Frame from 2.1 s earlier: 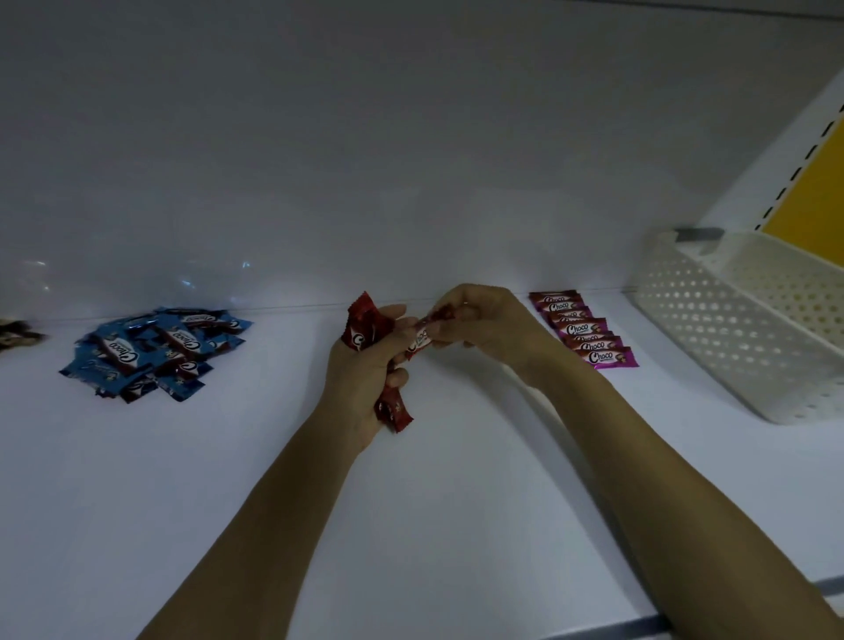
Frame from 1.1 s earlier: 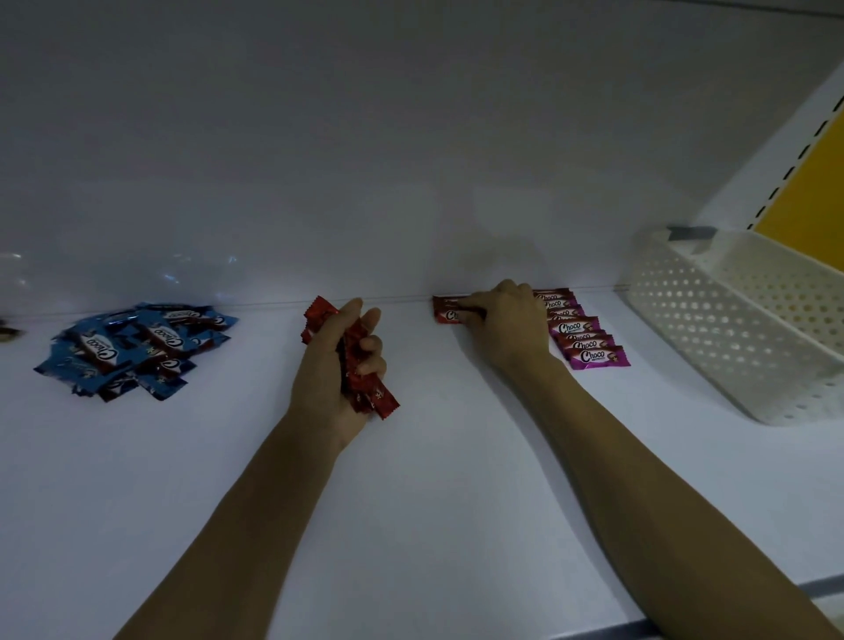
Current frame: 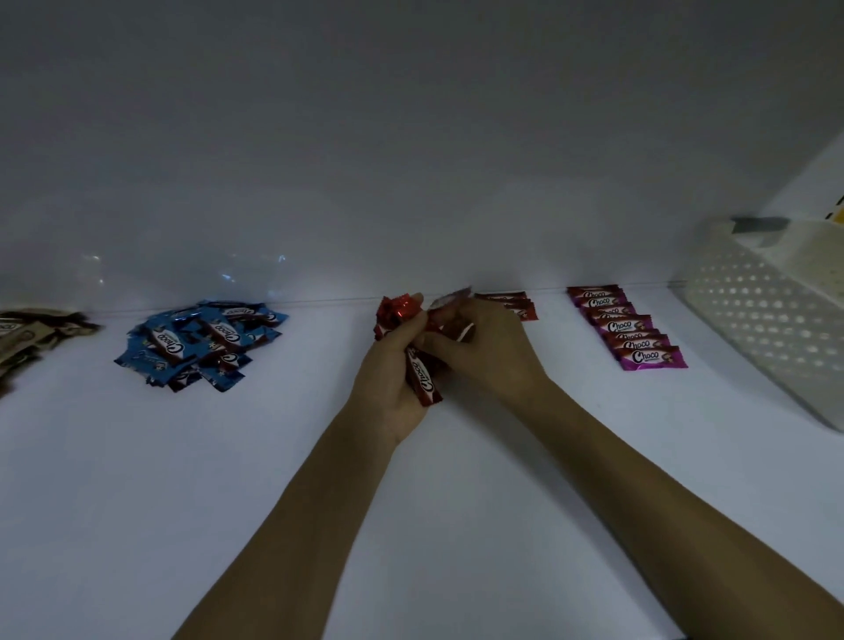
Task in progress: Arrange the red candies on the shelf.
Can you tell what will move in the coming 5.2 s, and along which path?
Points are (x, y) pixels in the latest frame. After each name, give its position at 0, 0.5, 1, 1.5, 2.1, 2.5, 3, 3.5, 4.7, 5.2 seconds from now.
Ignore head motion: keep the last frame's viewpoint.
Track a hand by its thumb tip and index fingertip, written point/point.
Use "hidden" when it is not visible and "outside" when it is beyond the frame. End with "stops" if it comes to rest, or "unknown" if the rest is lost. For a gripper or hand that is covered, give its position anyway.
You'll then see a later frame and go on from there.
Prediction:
red Choco candy bar: (446, 305) (450, 299) (462, 298) (507, 330) hidden hidden hidden hidden hidden hidden
red Choco candy bar: hidden hidden hidden hidden hidden (456, 299) (463, 299) (512, 338) (514, 330) (514, 330)
red Choco candy bar: hidden hidden hidden hidden hidden hidden hidden hidden (479, 278) (544, 294)
left hand: (425, 312)/(434, 294) (442, 318)/(447, 303) (413, 303)/(419, 291) (428, 303)/(433, 307) (455, 320)/(455, 318) (435, 305)/(448, 303) (439, 322)/(432, 315) (430, 312)/(435, 300) (429, 307)/(439, 320) (437, 313)/(441, 319)
right hand: (415, 332)/(426, 327) (433, 292)/(453, 331) (470, 303)/(464, 300) (522, 327)/(525, 321) (454, 303)/(444, 317) (482, 286)/(471, 293) (469, 300)/(464, 286) (517, 326)/(501, 321) (493, 291)/(493, 271) (543, 302)/(531, 283)

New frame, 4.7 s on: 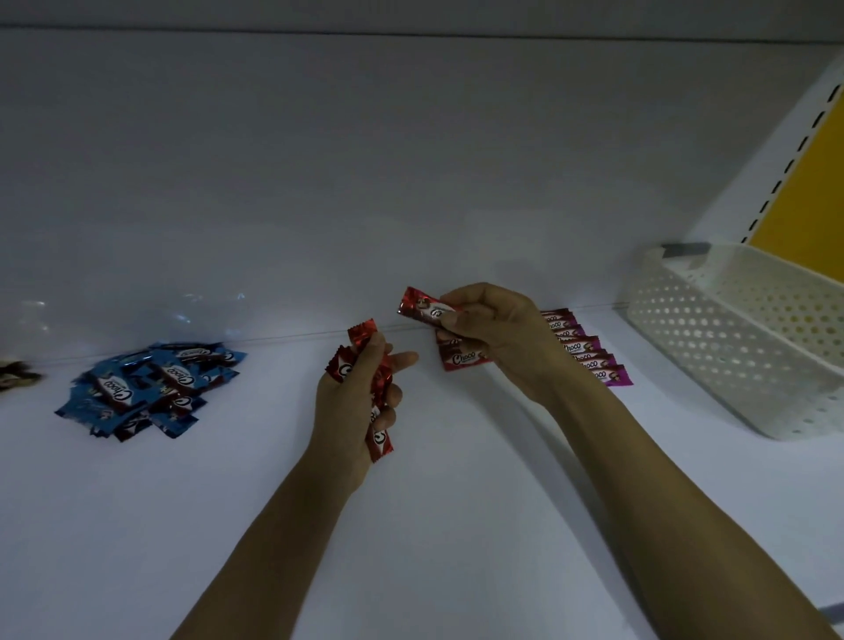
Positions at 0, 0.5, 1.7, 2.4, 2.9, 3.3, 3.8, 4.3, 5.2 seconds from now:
red Choco candy bar: (431, 310) (495, 322) (468, 364) (472, 367) (474, 367) (476, 367) (479, 368) hidden hidden
red Choco candy bar: hidden hidden hidden hidden (409, 340) (424, 349) (488, 308) (484, 379) (477, 383)
left hand: (384, 340)/(394, 353) (391, 345)/(396, 351) (391, 345)/(398, 351) (392, 356)/(399, 352) (389, 336)/(411, 346) (399, 359)/(400, 344) (395, 354)/(401, 344) (393, 362)/(389, 333) (406, 351)/(411, 358)
right hand: (445, 321)/(444, 303) (495, 329)/(482, 311) (482, 346)/(467, 339) (486, 353)/(475, 345) (428, 328)/(422, 339) (432, 361)/(423, 348) (484, 317)/(495, 322) (479, 370)/(478, 365) (434, 337)/(431, 348)

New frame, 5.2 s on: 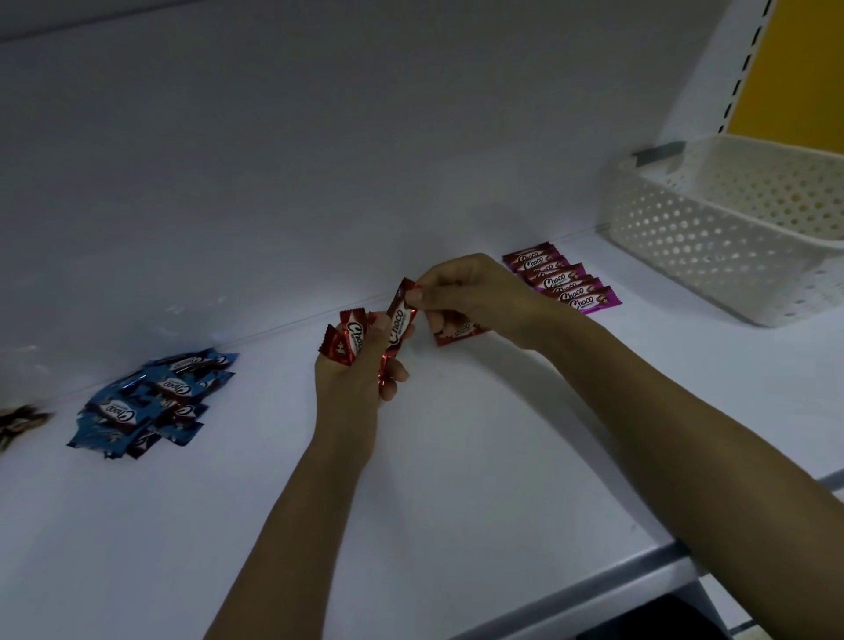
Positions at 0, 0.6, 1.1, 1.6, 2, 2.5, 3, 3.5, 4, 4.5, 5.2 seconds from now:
bunch of red candy bars: (348, 340) (348, 337) (359, 333) (362, 331) (362, 333) (342, 331) (359, 333) (381, 340) (410, 350) (413, 345) (375, 346)
red Choco candy bar: (398, 321) (404, 322) (472, 347) (466, 337) (458, 339) (458, 339) (458, 339) hidden hidden hidden hidden
red Choco candy bar: hidden hidden hidden hidden (392, 318) (402, 307) (447, 309) (458, 348) (464, 349) stops
left hand: (384, 317)/(391, 323) (390, 324)/(379, 333) (385, 323)/(389, 315) (388, 318)/(392, 317) (392, 315)/(399, 324) (343, 305)/(379, 319) (366, 312)/(398, 333) (374, 322)/(399, 326) (411, 330)/(421, 343) (414, 332)/(427, 352) (386, 315)/(407, 317)
right hand: (409, 297)/(408, 309) (403, 318)/(413, 323) (474, 337)/(477, 334) (467, 331)/(458, 317) (418, 281)/(420, 310) (417, 281)/(420, 293) (451, 303)/(442, 274) (446, 347)/(440, 340) (483, 348)/(474, 329) (491, 342)/(480, 330) (407, 320)/(408, 331)

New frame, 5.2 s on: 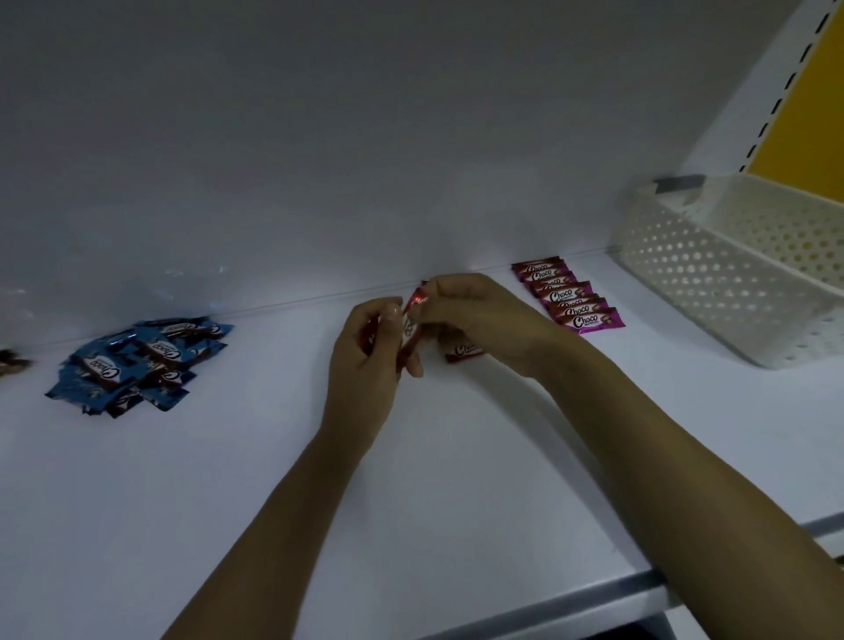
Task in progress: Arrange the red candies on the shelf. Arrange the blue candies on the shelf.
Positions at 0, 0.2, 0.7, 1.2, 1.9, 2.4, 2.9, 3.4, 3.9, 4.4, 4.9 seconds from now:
red Choco candy bar: (410, 321) (441, 294) (478, 361) (474, 358) (468, 354) (468, 354) hidden hidden hidden hidden hidden
red Choco candy bar: hidden (373, 333) (381, 339) (391, 345) (415, 316) (424, 326) (485, 364) stops
left hand: (392, 306)/(412, 311) (392, 311)/(410, 311) (375, 306)/(421, 318) (376, 306)/(400, 264) (398, 327)/(406, 297) (409, 328)/(400, 301) (406, 333)/(395, 309) (423, 352)/(424, 333) (412, 344)/(412, 320) (354, 352)/(334, 305) (159, 414)/(139, 382)
right hand: (412, 314)/(412, 325) (433, 288)/(437, 295) (469, 354)/(465, 353) (405, 331)/(410, 332) (430, 297)/(423, 300) (436, 323)/(429, 318) (491, 353)/(484, 347) (483, 351)/(471, 327) (491, 336)/(478, 313) (397, 349)/(381, 301) (221, 349)/(221, 322)

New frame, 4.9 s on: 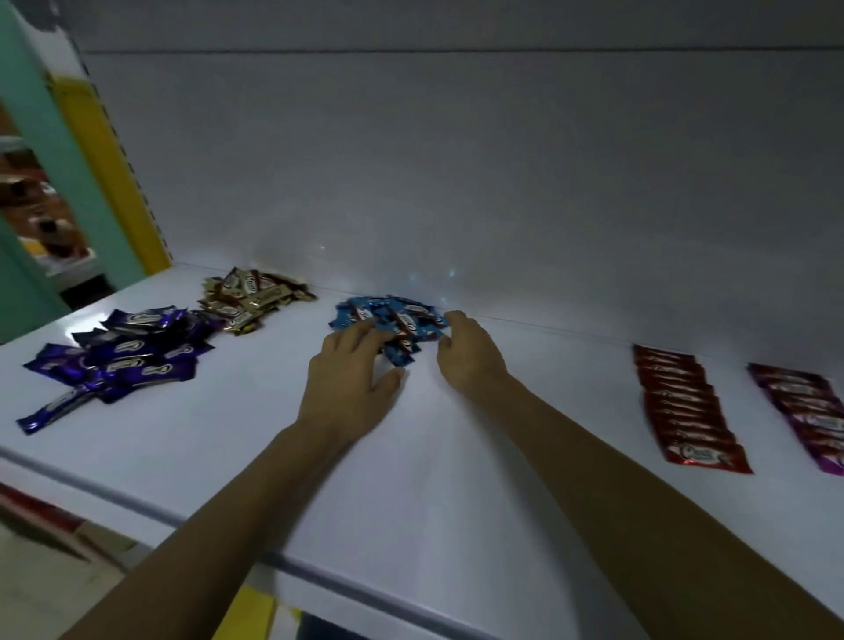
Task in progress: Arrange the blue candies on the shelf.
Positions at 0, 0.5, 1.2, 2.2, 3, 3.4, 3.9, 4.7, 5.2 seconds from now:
bunch of blue candy bars: hidden hidden (380, 279) (489, 351) (488, 355) (491, 355) (491, 355) (497, 361) (499, 362)
blue Choco candy bar: hidden hidden hidden (563, 331) (563, 366) (568, 341) (571, 340) (577, 339) hidden
blue Choco candy bar: hidden hidden hidden hidden hidden hidden (497, 327) (601, 327) (581, 346)
left hand: (401, 368)/(389, 339) (414, 328)/(396, 293) (380, 277)/(382, 269) (512, 319)/(510, 319) (511, 325)/(507, 326) (514, 327)/(512, 326) (514, 330)/(517, 329) (520, 328)/(522, 331) (520, 330)/(523, 332)
right hand: (444, 337)/(448, 315) (441, 327)/(436, 311) (435, 326)/(431, 287) (577, 342)/(576, 331) (571, 346)/(562, 333) (560, 352)/(571, 343) (504, 318)/(499, 311) (599, 328)/(610, 325) (591, 331)/(583, 333)

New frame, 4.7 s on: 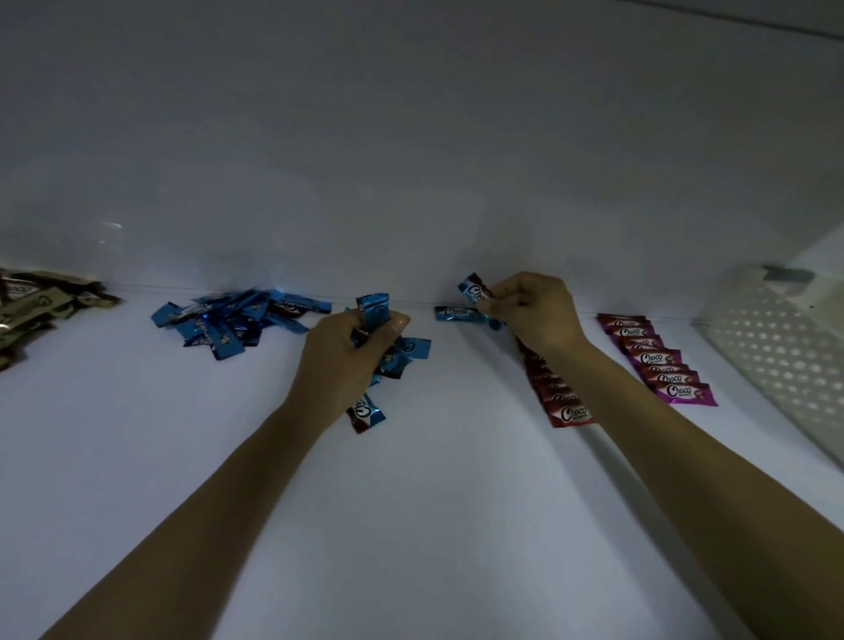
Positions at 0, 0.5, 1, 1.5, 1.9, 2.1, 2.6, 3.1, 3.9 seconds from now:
blue Choco candy bar: (480, 298) (461, 318) stops
blue Choco candy bar: hidden hidden hidden hidden hidden (396, 288) (456, 289) (487, 293) (467, 340)
left hand: (402, 316)/(403, 317) (402, 320)/(405, 318) (403, 322)/(406, 320) (403, 323)/(406, 322) (402, 322)/(399, 334) (395, 328)/(401, 323) (395, 326)/(404, 312) stops
right hand: (479, 300)/(488, 296) (470, 303)/(463, 305) (462, 312)/(459, 310) (468, 305)/(468, 306) (410, 309)/(398, 279) (397, 290)/(392, 292) (462, 286)/(460, 284) (496, 291)/(495, 286) (475, 336)/(476, 328)

